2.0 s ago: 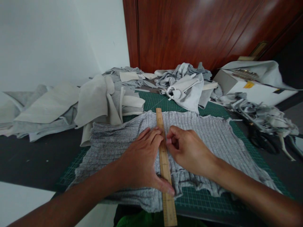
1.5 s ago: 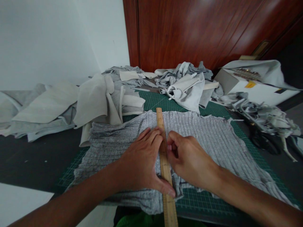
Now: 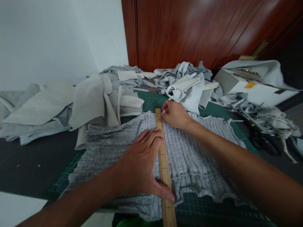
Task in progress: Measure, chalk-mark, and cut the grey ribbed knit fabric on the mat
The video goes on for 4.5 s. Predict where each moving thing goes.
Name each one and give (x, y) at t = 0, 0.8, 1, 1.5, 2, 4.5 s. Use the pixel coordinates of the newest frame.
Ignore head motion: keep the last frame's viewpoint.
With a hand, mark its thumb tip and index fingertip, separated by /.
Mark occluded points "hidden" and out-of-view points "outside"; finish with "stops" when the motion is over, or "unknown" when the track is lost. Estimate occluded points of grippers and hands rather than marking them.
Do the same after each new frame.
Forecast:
wooden ruler: (164, 165) (164, 165) (164, 165) (165, 159) hidden hidden
pink tailor's chalk: (164, 112) (173, 168) (177, 189) (228, 208) (248, 207) hidden
left hand: (175, 201)/(169, 144) (172, 195)/(169, 145) (172, 198)/(169, 144) (150, 142)/(166, 145) unknown
right hand: (166, 113)/(162, 112) (173, 172)/(173, 174) (178, 197)/(177, 197) (228, 210)/(226, 217) (246, 207)/(240, 215) unknown

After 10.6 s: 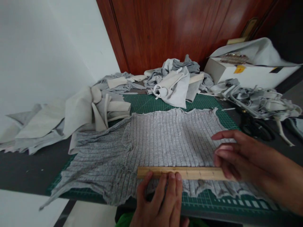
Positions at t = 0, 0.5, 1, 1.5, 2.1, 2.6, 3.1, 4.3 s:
pink tailor's chalk: hidden (173, 135) (151, 160) (143, 163) (147, 164) (147, 164) (159, 161) (173, 152)
left hand: (188, 210)/(179, 182) (182, 206)/(179, 184) (180, 206)/(178, 187) (175, 196)/(178, 191) (175, 195)/(177, 193) (176, 198)/(177, 193) (178, 196)/(183, 186) (179, 195)/(184, 180)
right hand: (210, 150)/(206, 154) (168, 139)/(172, 143) (154, 158)/(154, 166) (149, 163)/(145, 170) (154, 163)/(151, 172) (153, 163)/(151, 172) (164, 160)/(164, 171) (172, 150)/(174, 155)

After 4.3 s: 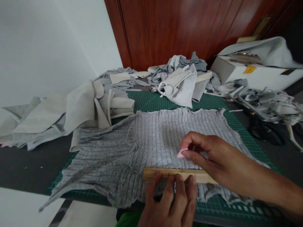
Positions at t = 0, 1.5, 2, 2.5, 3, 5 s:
pink tailor's chalk: (182, 153) (191, 166) (192, 164) (194, 163) (221, 160) (266, 149)
left hand: (187, 199)/(192, 182) (203, 206)/(202, 180) (198, 202)/(201, 180) (212, 213)/(202, 178) (210, 212)/(203, 176) unknown
right hand: (182, 151)/(184, 157) (197, 168)/(200, 179) (196, 166)/(199, 177) (200, 162)/(199, 173) (222, 161)/(223, 169) (270, 150)/(265, 153)

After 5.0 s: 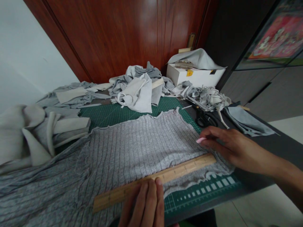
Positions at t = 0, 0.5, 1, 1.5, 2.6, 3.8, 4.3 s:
pink tailor's chalk: (201, 140) (210, 136) (211, 137) (210, 136) (188, 154) (197, 148) (208, 143)
right hand: (202, 141)/(202, 144) (210, 136)/(209, 139) (210, 137)/(210, 141) (211, 136)/(210, 139) (189, 154)/(187, 161) (200, 147)/(199, 152) (209, 145)/(207, 149)

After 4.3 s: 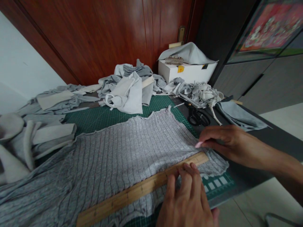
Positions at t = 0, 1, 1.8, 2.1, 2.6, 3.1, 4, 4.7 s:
wooden ruler: (154, 182) (154, 182) (154, 185) (154, 182) (140, 171) (97, 111) (95, 119) (95, 119)
pink tailor's chalk: (199, 144) (199, 153) (213, 143) (214, 144) (202, 131) (160, 105) stops
black-handled scissors: (196, 115) (196, 115) (196, 115) (196, 115) (196, 115) (194, 113) (191, 111) (191, 111)
left hand: (218, 201)/(196, 167) (215, 202)/(195, 166) (147, 191)/(152, 180) (144, 191)/(148, 187) (122, 179)/(134, 179) (94, 115)/(96, 118) (163, 136)/(149, 138) (168, 140)/(163, 133)
right hand: (199, 146)/(198, 150) (199, 149)/(199, 156) (209, 141)/(207, 139) (209, 141)/(207, 139) (194, 127)/(196, 129) (159, 104)/(162, 103) (192, 121)/(194, 116) (192, 119)/(190, 111)

